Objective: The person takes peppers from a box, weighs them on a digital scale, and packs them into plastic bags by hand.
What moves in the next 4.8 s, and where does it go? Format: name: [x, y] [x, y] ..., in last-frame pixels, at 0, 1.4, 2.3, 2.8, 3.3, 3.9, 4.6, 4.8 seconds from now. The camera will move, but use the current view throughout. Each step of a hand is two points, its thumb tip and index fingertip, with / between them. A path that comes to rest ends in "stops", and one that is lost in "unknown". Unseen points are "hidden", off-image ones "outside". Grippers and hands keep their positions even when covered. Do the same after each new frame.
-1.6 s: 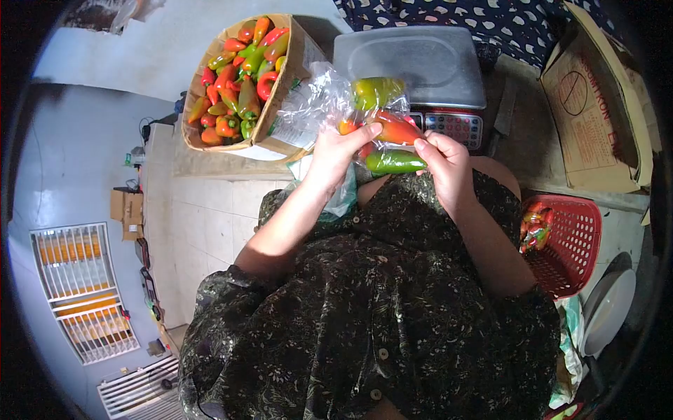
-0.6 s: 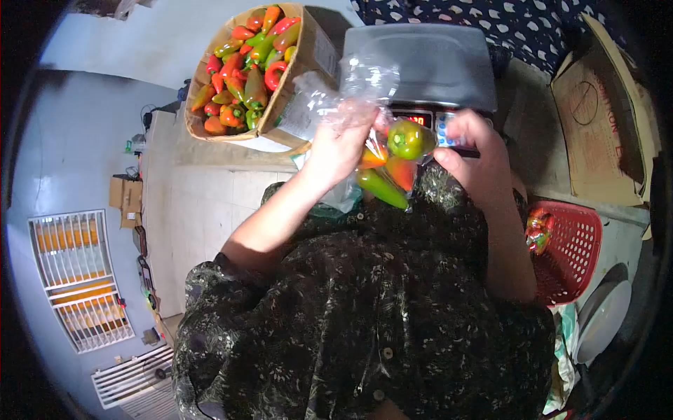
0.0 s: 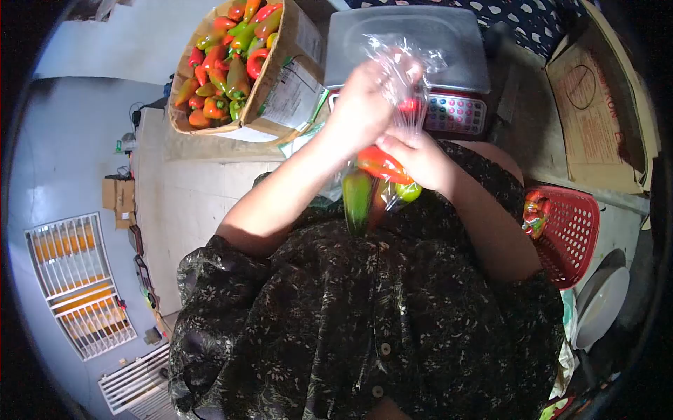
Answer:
clear plastic bag of peppers: [385, 163] [394, 145] [390, 133] [379, 128] [384, 141] [385, 114] [394, 109] [396, 110]
left hand: [421, 80]/[417, 71] [387, 156]/[385, 114] [397, 134]/[402, 119] [368, 95]/[362, 68] [385, 93]/[374, 75] [352, 119]/[348, 103] [352, 120]/[360, 109] [356, 126]/[366, 117]
right hand: [378, 141]/[367, 141] [406, 112]/[402, 115] [396, 119]/[397, 87] [415, 128]/[377, 113] [406, 151]/[371, 133] [404, 115]/[381, 108] [395, 144]/[384, 102] [408, 138]/[385, 108]

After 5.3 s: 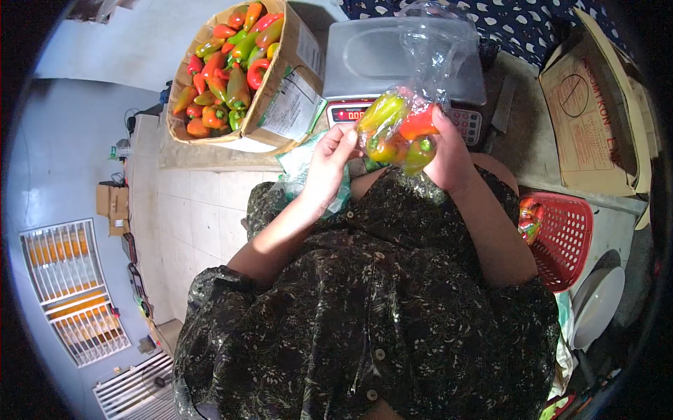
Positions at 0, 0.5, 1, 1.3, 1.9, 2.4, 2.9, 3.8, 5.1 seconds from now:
clear plastic bag of peppers: [400, 128] [385, 144] [372, 147] [367, 143] [332, 173] [322, 175] [327, 172] [315, 175] [287, 180]
left hand: [354, 134]/[363, 130] [371, 132]/[378, 123] [351, 102]/[361, 112] [345, 133]/[351, 139] [313, 161]/[313, 160] [306, 217]/[311, 196] [334, 178]/[325, 157] [335, 182]/[330, 155] [298, 192]/[292, 171]
right hand: [435, 103]/[399, 100] [406, 118]/[386, 119] [385, 135]/[372, 129] [404, 119]/[383, 113] [336, 196]/[345, 188] [283, 248]/[288, 243] [290, 253]/[303, 244] [261, 268]/[276, 257] [270, 234]/[267, 196]

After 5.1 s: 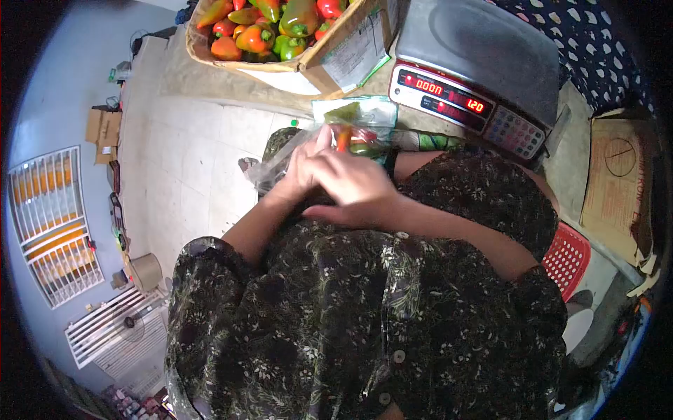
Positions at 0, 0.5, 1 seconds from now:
left hand: [341, 153]/[340, 127] [346, 138]/[351, 126] [343, 151]/[344, 122]
right hand: [312, 205]/[317, 155] [293, 201]/[291, 194] [289, 230]/[288, 216]

